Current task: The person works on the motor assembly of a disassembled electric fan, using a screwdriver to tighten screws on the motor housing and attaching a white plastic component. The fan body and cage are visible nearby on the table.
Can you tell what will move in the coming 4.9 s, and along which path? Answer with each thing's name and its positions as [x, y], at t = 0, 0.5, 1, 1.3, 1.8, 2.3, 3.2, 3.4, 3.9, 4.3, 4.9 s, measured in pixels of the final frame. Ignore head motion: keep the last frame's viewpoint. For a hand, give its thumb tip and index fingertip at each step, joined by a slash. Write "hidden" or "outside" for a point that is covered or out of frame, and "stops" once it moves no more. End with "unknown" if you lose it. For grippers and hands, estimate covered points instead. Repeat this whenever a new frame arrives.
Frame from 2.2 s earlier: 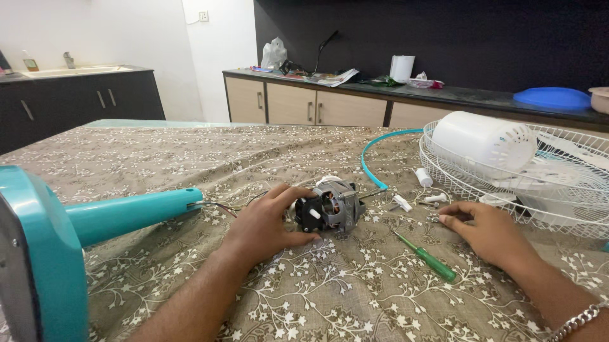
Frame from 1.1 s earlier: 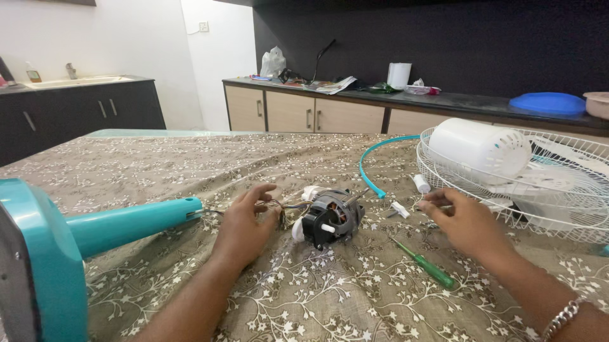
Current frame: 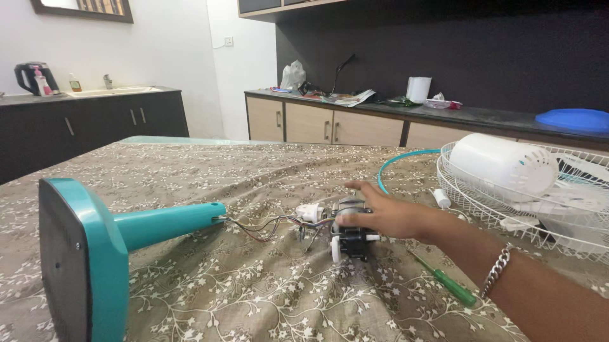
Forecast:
fan motor with white plastic bracket: [351, 228] [355, 221] [352, 218] [351, 217] [348, 220] [329, 220] [338, 217] [339, 213] [346, 207] [335, 212] [334, 214]
teal fan base and stand: [107, 243] [108, 242] [103, 239] [106, 239] [96, 222] [111, 223] stops
small metal link arm: hidden hidden hidden hidden hidden hidden hidden [370, 229] [371, 219] [370, 214] [365, 217]
left hand: outside/[270, 317] outside/[216, 308] [149, 340]/[171, 282] [131, 309]/[145, 256] [94, 261]/[105, 257] [255, 240]/[242, 221] [331, 266]/[335, 258] [337, 258]/[336, 245] [342, 231]/[342, 220] [350, 227]/[350, 195] [353, 230]/[356, 194]
right hand: [341, 223]/[350, 190] [364, 229]/[359, 183] [342, 238]/[369, 198] [343, 239]/[367, 197] [349, 232]/[349, 192] [337, 235]/[320, 190] [357, 252]/[373, 240] [362, 241]/[366, 230] [364, 222]/[360, 218] [369, 215]/[361, 210] [370, 214]/[362, 213]

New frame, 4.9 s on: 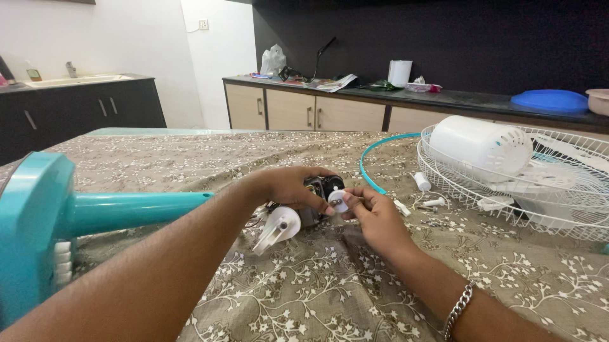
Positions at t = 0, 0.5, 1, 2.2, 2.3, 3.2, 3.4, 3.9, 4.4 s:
fan motor with white plastic bracket: [310, 199] [312, 197] [310, 194] [309, 195] [309, 195] [301, 204] stops
small metal link arm: [343, 200] [340, 201] [334, 200] [332, 200] [333, 200] [327, 205] [326, 206] [325, 210] [327, 204]
left hand: [329, 214]/[333, 178] [329, 214]/[336, 179] [326, 210]/[332, 175] [324, 209]/[331, 172] stops
right hand: [347, 197]/[340, 196] [349, 199]/[344, 195] [346, 203]/[341, 185] [342, 197]/[344, 188] [342, 197]/[342, 187] [336, 185]/[328, 181] [337, 187]/[330, 182] [338, 196]/[332, 185] [333, 211]/[328, 178]

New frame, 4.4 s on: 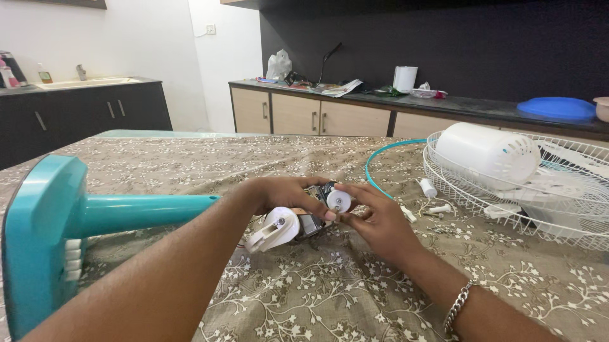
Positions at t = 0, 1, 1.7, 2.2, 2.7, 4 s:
right hand: [340, 218]/[335, 186] [353, 213]/[351, 184] [440, 219]/[438, 217] [428, 235]/[426, 227] [426, 229]/[430, 229] [356, 204]/[349, 195]

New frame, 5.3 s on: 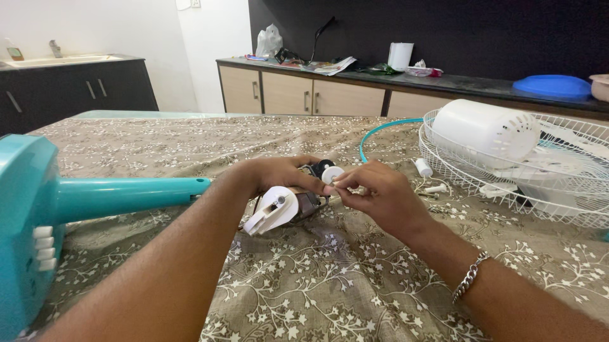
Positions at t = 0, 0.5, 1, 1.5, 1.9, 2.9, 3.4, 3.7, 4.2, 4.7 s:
green screwdriver: [431, 254] [431, 254] [431, 254] [431, 254] [431, 254] [431, 254] [431, 254] [430, 251] [378, 121] [360, 150]
left hand: [326, 194]/[324, 168] [326, 195]/[324, 168] [325, 195]/[325, 169] [326, 195]/[323, 167] [328, 194]/[324, 166] [317, 190]/[321, 164] [318, 194]/[323, 164] [318, 195]/[323, 165] [319, 183]/[320, 166] [318, 184]/[318, 166]
right hand: [339, 196]/[341, 188] [338, 199]/[339, 188] [337, 192]/[334, 183] [340, 191]/[338, 181] [339, 191]/[336, 182] [334, 187]/[338, 181] [399, 257]/[424, 245] [438, 262]/[430, 247] [389, 108]/[376, 116] [358, 148]/[355, 142]

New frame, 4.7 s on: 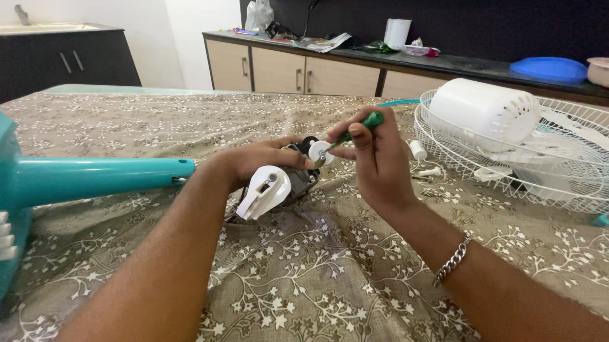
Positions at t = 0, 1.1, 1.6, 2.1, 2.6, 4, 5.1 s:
green screwdriver: [356, 130] [353, 134] [352, 137] [343, 138] [337, 135] [336, 133] [354, 130]
right hand: [355, 127]/[351, 120] [349, 131]/[350, 127] [346, 134]/[349, 130] [333, 142]/[338, 104] [338, 139]/[326, 113] [333, 141]/[333, 106] [349, 132]/[360, 117]

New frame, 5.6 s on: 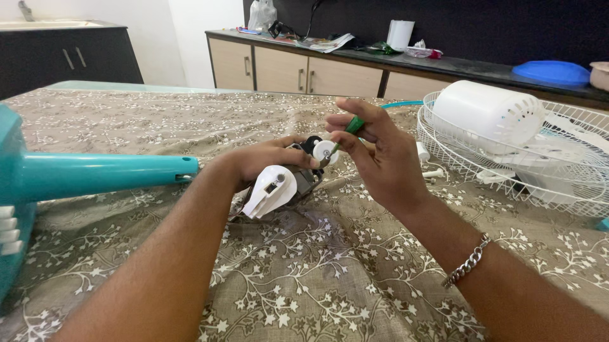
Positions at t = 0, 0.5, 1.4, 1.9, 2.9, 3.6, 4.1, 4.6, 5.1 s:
green screwdriver: [349, 131] [347, 131] [353, 139] [357, 131] [352, 133] [352, 134] [351, 136] [348, 144] [355, 145]
right hand: [342, 136]/[350, 97] [339, 140]/[341, 112] [344, 151]/[355, 112] [353, 145]/[364, 104] [350, 145]/[353, 98] [348, 148]/[350, 106] [349, 149]/[347, 109] [345, 155]/[346, 132] [339, 154]/[358, 124]

